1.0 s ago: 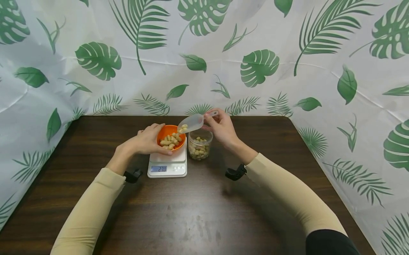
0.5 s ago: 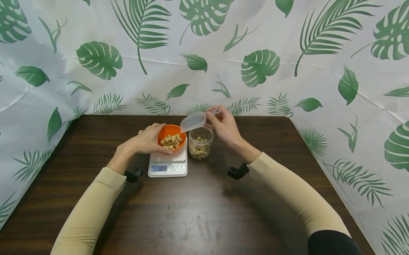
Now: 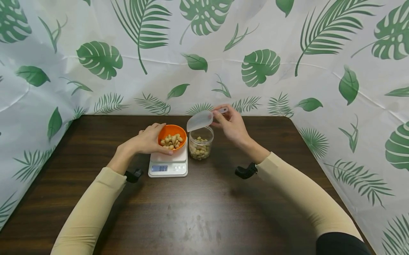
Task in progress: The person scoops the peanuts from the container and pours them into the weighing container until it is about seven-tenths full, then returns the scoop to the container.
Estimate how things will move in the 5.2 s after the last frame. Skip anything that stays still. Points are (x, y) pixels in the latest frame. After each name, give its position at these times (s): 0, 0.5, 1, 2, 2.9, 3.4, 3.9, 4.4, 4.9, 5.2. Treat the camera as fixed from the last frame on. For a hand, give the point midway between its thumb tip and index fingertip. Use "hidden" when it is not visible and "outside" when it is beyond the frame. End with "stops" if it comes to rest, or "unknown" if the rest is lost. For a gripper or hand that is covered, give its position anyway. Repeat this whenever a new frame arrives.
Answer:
translucent plastic scoop: (202, 120) (209, 119) (209, 125) (205, 129) (200, 134) (201, 131) (206, 128) stops
left hand: (176, 138) (180, 136) (194, 136) (206, 135) stops
right hand: (221, 112) (228, 111) (224, 116) (213, 121) (206, 128) (213, 121) (224, 119) (226, 121) (229, 122) (229, 122)

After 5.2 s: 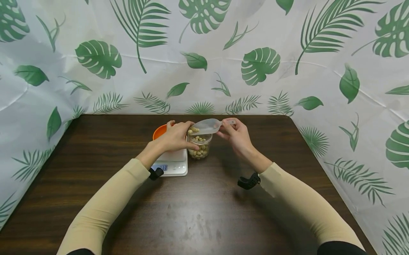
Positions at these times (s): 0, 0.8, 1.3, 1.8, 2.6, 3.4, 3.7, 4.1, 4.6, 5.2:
translucent plastic scoop: (208, 126) (208, 126) (205, 126) (202, 124) (196, 120) (194, 118) (201, 117) (209, 119) (204, 129) hidden
small bunch of peanuts: (193, 130) (192, 130) (190, 129) (186, 128) (180, 125) hidden hidden hidden hidden hidden
left hand: (204, 136) (204, 136) (204, 134) (201, 130) (177, 134) stops
right hand: (229, 121) (230, 122) (228, 120) (224, 120) (219, 115) (214, 112) (222, 111) (230, 111) (220, 120) unknown

